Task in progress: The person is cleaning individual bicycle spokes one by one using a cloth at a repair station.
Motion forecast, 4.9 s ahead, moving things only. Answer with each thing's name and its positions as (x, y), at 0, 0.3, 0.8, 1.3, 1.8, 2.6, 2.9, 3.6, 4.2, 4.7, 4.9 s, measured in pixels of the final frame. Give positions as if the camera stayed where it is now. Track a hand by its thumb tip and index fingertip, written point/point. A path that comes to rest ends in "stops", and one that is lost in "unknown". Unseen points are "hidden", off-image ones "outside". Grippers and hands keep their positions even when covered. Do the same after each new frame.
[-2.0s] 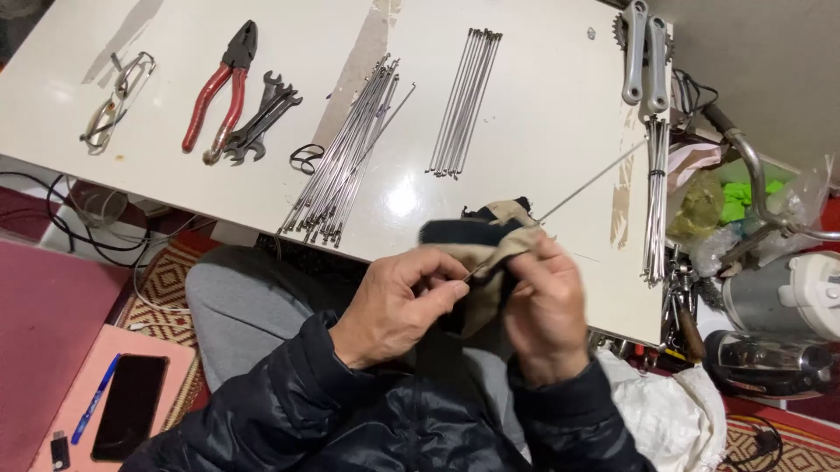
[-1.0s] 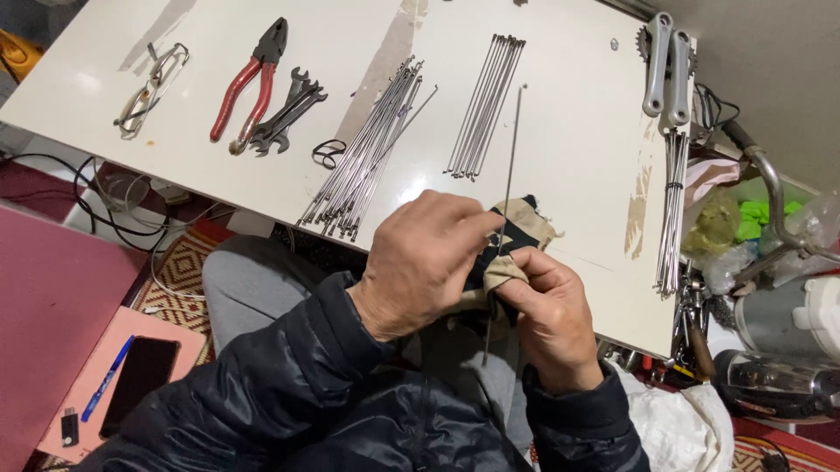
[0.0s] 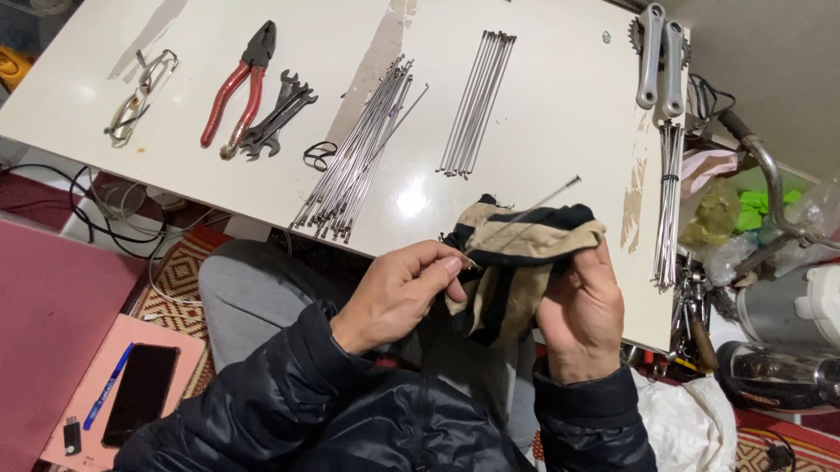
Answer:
thin metal bicycle spoke: (488, 240) (496, 268) (495, 283) (498, 286) (498, 288) (488, 294) (486, 288) (485, 292) stops
left hand: (457, 263)/(467, 268) (465, 288)/(472, 292) (476, 312)/(470, 307) (474, 303)/(476, 315) (478, 309)/(486, 317) (475, 325)/(480, 318) (477, 319)/(473, 303) (474, 316)/(468, 302) (471, 326)/(468, 313) (467, 322)/(472, 318) (468, 322)/(466, 309)
right hand: (582, 237)/(571, 220) (574, 237)/(569, 233) (571, 231)/(571, 232) (569, 236)/(574, 241) (573, 234)/(578, 232) (563, 236)/(566, 240) (562, 240)/(566, 243) (562, 235)/(567, 237) (567, 241)/(566, 229) (568, 239)/(568, 226) (565, 238)/(566, 236)

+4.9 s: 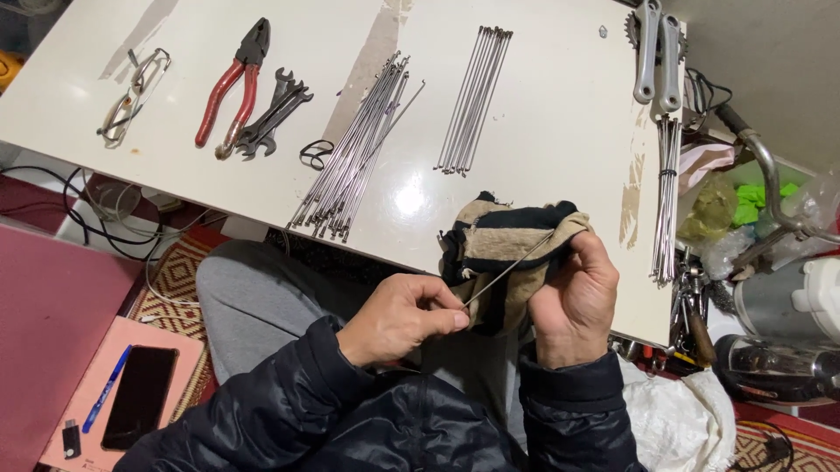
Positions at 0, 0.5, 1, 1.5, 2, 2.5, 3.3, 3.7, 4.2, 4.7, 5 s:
black and beige striped cloth: (507, 256) (506, 255) (509, 253) (504, 252) (511, 253) (499, 252) (502, 256) (484, 249) (502, 250) (490, 251) (511, 254)
thin metal bicycle spoke: (480, 292) (475, 281) (480, 287) (485, 279) (485, 281) (490, 266) (497, 266) (505, 240) (501, 258) (513, 240) (510, 267)
left hand: (467, 320)/(465, 307) (461, 308)/(451, 297) (452, 311)/(457, 314) (459, 300)/(465, 303) (453, 308)/(453, 299) (463, 294)/(461, 287) (469, 296)/(470, 287) (471, 275)/(468, 267) (476, 290)/(480, 290) (460, 294)/(466, 290) (455, 307)/(460, 323)
right hand: (564, 235)/(565, 233) (561, 238)/(568, 232) (573, 225)/(568, 207) (552, 234)/(550, 224) (570, 230)/(572, 225) (538, 240)/(542, 248) (560, 224)/(556, 215) (501, 248)/(501, 250) (549, 220)/(542, 216) (530, 238)/(527, 242) (571, 223)/(574, 233)

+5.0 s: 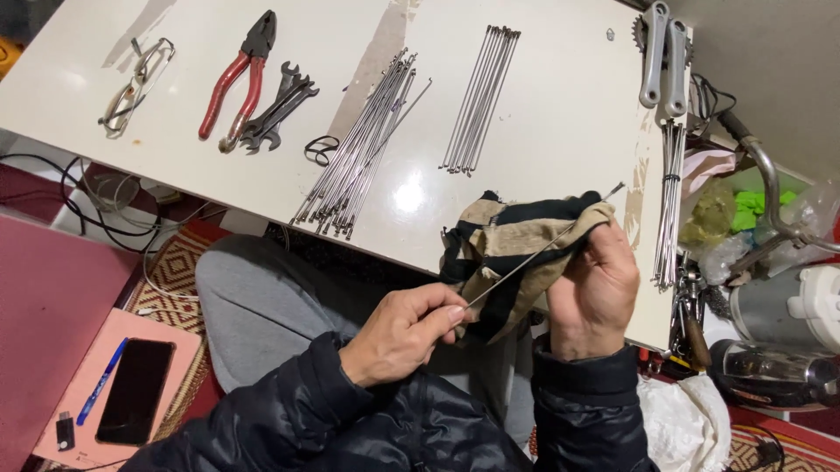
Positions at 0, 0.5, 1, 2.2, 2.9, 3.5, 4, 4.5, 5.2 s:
black and beige striped cloth: (518, 256) (509, 261) (493, 252) (521, 256) (552, 260) (551, 255) (549, 255) stops
thin metal bicycle spoke: (517, 269) (541, 243) (530, 224) (513, 277) (511, 144) (475, 95) (473, 97) (465, 97) (465, 97)
left hand: (461, 307)/(465, 324) (475, 294)/(482, 298) (478, 286)/(475, 276) (453, 321)/(468, 329) (475, 199)/(477, 200) (470, 124)/(463, 131) (476, 124)/(463, 128) (381, 165)/(365, 162) (366, 151)/(356, 159)
right hand: (579, 226)/(582, 237) (570, 225)/(566, 219) (505, 250)/(506, 259) (599, 226)/(593, 232) (643, 242)/(655, 236) (593, 246)/(590, 241) stops

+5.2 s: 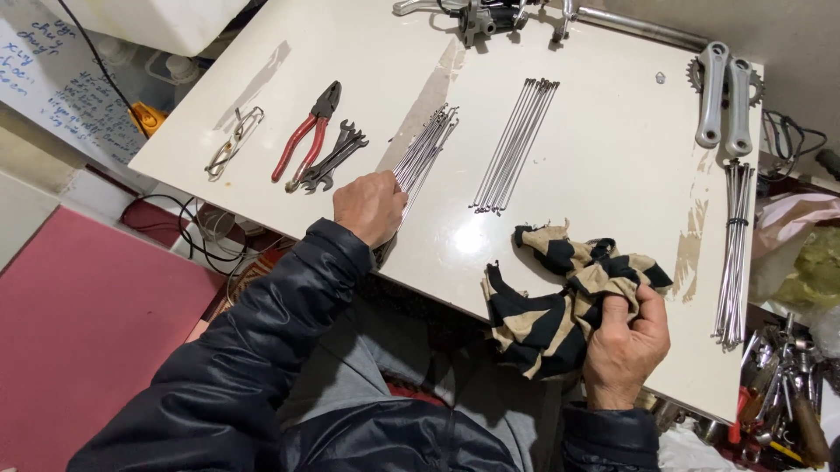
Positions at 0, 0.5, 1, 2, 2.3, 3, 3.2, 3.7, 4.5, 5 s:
black and beige striped cloth: (567, 299) (566, 301) (564, 300) (536, 283) (508, 284) (514, 289) (543, 300) (521, 291) (559, 305) (556, 303)
thin metal bicycle spoke: (412, 186) (412, 187) (449, 248) (558, 303) (575, 273) (580, 278) (574, 302) (583, 283) (557, 309) (552, 308)
left hand: (399, 192)/(392, 198) (390, 195)/(381, 198) (432, 250)/(442, 254) (507, 335)/(515, 347) (522, 310)/(527, 318) (506, 320)/(506, 325) (503, 336)/(505, 343) (501, 327)/(502, 330) (454, 341)/(456, 346) (451, 339)/(453, 348)
right hand: (618, 292)/(622, 283) (617, 293)/(620, 285) (620, 292)/(619, 281) (601, 275)/(600, 288) (551, 288)/(559, 288) (541, 297)/(551, 304) (622, 285)/(623, 278) (551, 300)/(551, 305) (641, 290)/(648, 273) (625, 296)/(637, 271)

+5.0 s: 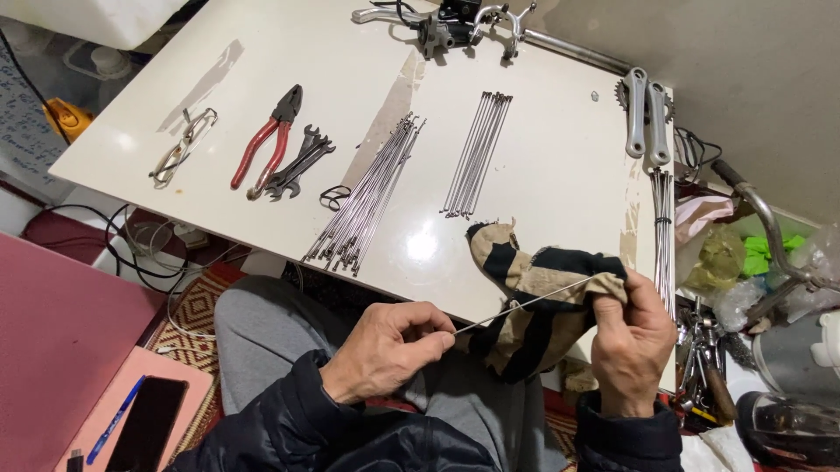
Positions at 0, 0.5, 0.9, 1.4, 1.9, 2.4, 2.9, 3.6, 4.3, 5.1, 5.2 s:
thin metal bicycle spoke: (532, 302) (537, 289) (537, 299) (532, 316) (530, 318) (528, 319) (525, 316) (526, 305) (545, 306) stops
left hand: (449, 338)/(450, 346) (454, 331)/(455, 338) (453, 335)/(456, 345) (447, 338)/(457, 345) (468, 352)/(467, 369) (472, 352)/(471, 366) (463, 346)/(464, 362) (463, 343)/(464, 359) (486, 340)/(499, 350) (481, 339)/(487, 337) (486, 334)/(492, 332)
right hand: (599, 286)/(606, 264) (612, 278)/(599, 273) (613, 278)/(597, 283) (606, 294)/(595, 288) (603, 296)/(587, 296) (606, 294)/(600, 296) (613, 293)/(589, 283) (598, 277)/(593, 272) (614, 259)/(604, 257) (606, 257)/(593, 251) (606, 256)/(592, 250)

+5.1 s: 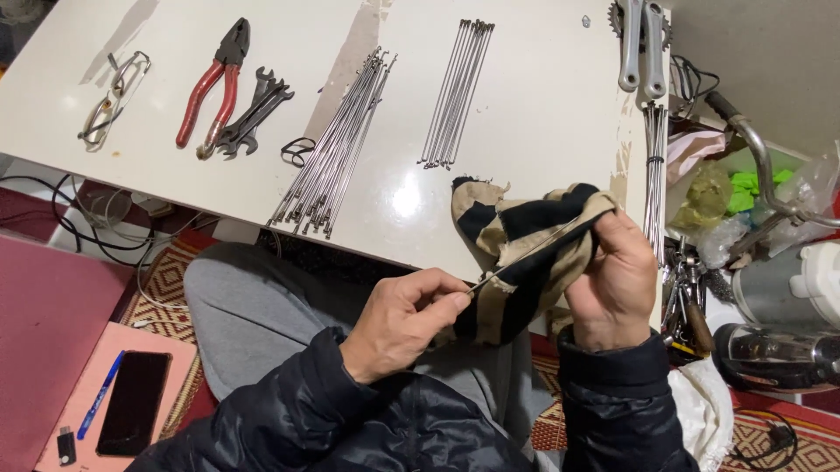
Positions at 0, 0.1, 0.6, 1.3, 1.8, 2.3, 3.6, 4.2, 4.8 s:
black and beige striped cloth: (529, 256) (532, 252) (495, 268) (496, 267) (482, 248) (522, 250) (506, 254) (473, 264) (476, 262)
thin metal bicycle spoke: (528, 256) (528, 256) (538, 242) (543, 236) (535, 225) (522, 252) (511, 258) (517, 225) (472, 258)
left hand: (463, 300)/(470, 297) (468, 295)/(475, 292) (469, 290)/(474, 290) (473, 285)/(475, 279) (474, 269)/(473, 262) (453, 304)/(455, 298) (453, 303)/(457, 298) (458, 278)/(469, 278) (476, 240)/(483, 238)
right hand: (598, 204)/(584, 198) (598, 204)/(583, 198) (530, 248)/(528, 259) (540, 237)/(537, 235) (493, 254)/(494, 264) (586, 198)/(578, 199) (563, 210)/(555, 216) (510, 235)/(504, 247) (463, 282)/(462, 284)

